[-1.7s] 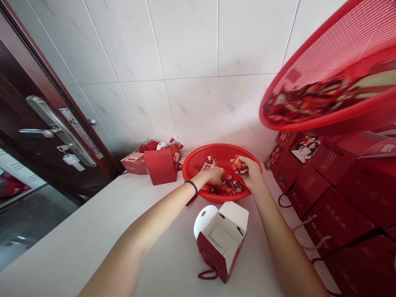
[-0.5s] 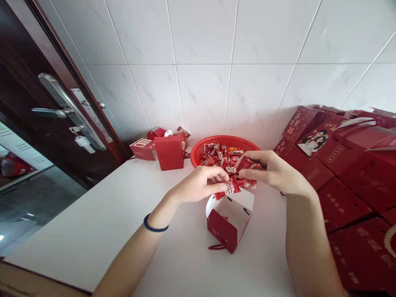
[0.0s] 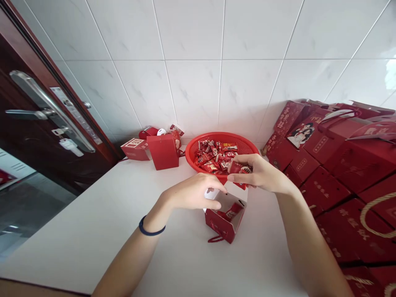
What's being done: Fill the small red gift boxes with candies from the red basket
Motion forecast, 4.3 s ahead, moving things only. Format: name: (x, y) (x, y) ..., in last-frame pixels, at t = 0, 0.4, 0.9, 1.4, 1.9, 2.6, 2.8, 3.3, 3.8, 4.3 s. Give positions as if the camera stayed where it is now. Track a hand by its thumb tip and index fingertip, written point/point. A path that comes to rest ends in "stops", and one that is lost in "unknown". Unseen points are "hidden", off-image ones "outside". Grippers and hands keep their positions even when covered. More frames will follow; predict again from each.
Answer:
handful of red wrapped candies: (239, 169) (235, 178) (231, 220) (231, 220) hidden hidden hidden hidden hidden hidden
left hand: (219, 207)/(227, 197) (210, 218)/(222, 191) (206, 221)/(216, 194) (206, 226)/(215, 199) unknown
right hand: (225, 177)/(234, 180) (223, 173)/(229, 174) (229, 186)/(228, 185) (239, 215)/(245, 201) (249, 228)/(235, 205) (234, 214)/(231, 198) (233, 213)/(231, 197) (232, 212)/(229, 198) (240, 200)/(238, 187) (238, 213)/(238, 183)

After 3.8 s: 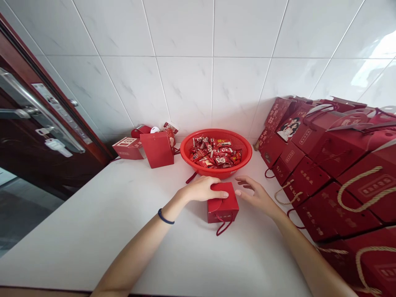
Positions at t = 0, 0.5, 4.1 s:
red gift box with cord handles: (222, 205) (225, 203) outside
left hand: (230, 195)/(218, 194) (231, 191)/(228, 184) (242, 240)/(242, 234)
right hand: (234, 190)/(233, 180) (232, 202)/(232, 175) unknown

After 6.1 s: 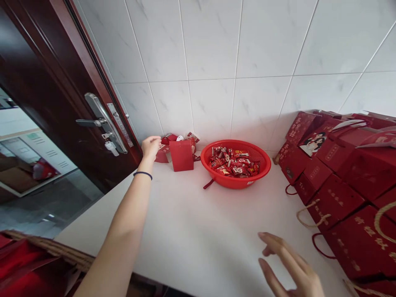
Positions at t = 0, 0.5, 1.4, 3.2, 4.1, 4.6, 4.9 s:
tapered red gift box with window: (182, 155) (182, 155) (184, 167) (227, 203) stops
handful of red wrapped candies: hidden hidden hidden (237, 161) (250, 153) stops
left hand: (160, 141)/(163, 139) (170, 147)/(172, 148) (188, 150)/(192, 139) (222, 166)/(222, 178) (230, 181)/(227, 177) (226, 178)/(227, 175) (227, 162)/(230, 163)
right hand: (260, 258)/(255, 239) (249, 246)/(241, 236) (245, 214)/(241, 205) (232, 168)/(231, 165) (241, 148)/(244, 151) (244, 148)/(246, 148) (246, 147)/(247, 148)

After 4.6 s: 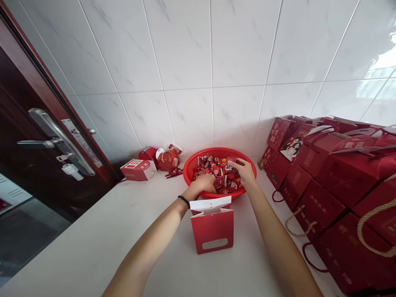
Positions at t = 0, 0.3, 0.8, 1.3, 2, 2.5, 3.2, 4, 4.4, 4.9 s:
left hand: (212, 194)/(212, 190) (212, 175)/(216, 176) (213, 189)/(220, 181) (216, 169)/(214, 169) (207, 160)/(205, 163) (208, 160)/(207, 164) (205, 159)/(209, 158) (228, 159)/(228, 160) (224, 157)/(226, 158) (221, 178)/(226, 179)
right hand: (227, 161)/(230, 160) (229, 159)/(230, 159) (238, 158)/(239, 159) (241, 157)/(242, 159) (237, 158)/(236, 159) (234, 159)/(234, 159) (238, 156)/(232, 157) (224, 164)/(226, 164) (223, 165)/(227, 163) (241, 157)/(246, 158)

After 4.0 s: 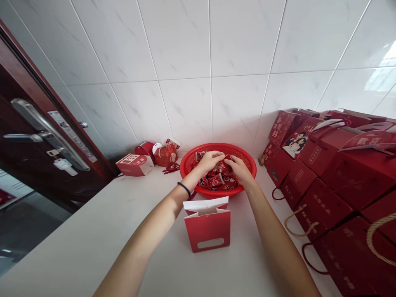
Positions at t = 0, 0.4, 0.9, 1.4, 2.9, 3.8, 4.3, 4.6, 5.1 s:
handful of red wrapped candies: (230, 162) (230, 162) (244, 160) (244, 161) (250, 159) (246, 157) (236, 158) (228, 157) (225, 163)
few red wrapped candies: hidden hidden hidden hidden hidden (224, 174) (213, 151) (202, 163) (191, 172)
left hand: (226, 156)/(227, 156) (222, 153)/(225, 154) (219, 175)/(224, 175) (208, 166)/(215, 162) (227, 176)/(229, 178) (224, 177)/(226, 178) (211, 147)/(212, 148) (205, 162)/(207, 157) (205, 170)/(204, 155)
right hand: (223, 160)/(224, 160) (221, 162)/(226, 159) (241, 153)/(246, 155) (244, 151)/(247, 154) (251, 151)/(252, 151) (241, 155)/(247, 151) (230, 150)/(229, 147) (215, 162)/(219, 147) (206, 171)/(209, 155)

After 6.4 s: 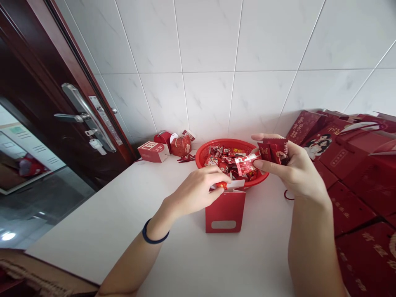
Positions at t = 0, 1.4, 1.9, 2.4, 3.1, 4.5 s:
tapered red gift box with window: (225, 210) (223, 211) (223, 211) (223, 211) (222, 212) (229, 193)
handful of red wrapped candies: (271, 153) (229, 173) (229, 177) (232, 180) (221, 196) hidden
left hand: (222, 186)/(232, 187) (220, 203)/(221, 193) (220, 203)/(220, 195) (220, 205)/(226, 192) (219, 204)/(224, 194) (213, 163)/(215, 160)
right hand: (253, 162)/(253, 138) (215, 183)/(223, 182) (214, 183)/(224, 184) (220, 190)/(225, 189) (223, 199)/(214, 202) (242, 158)/(235, 168)

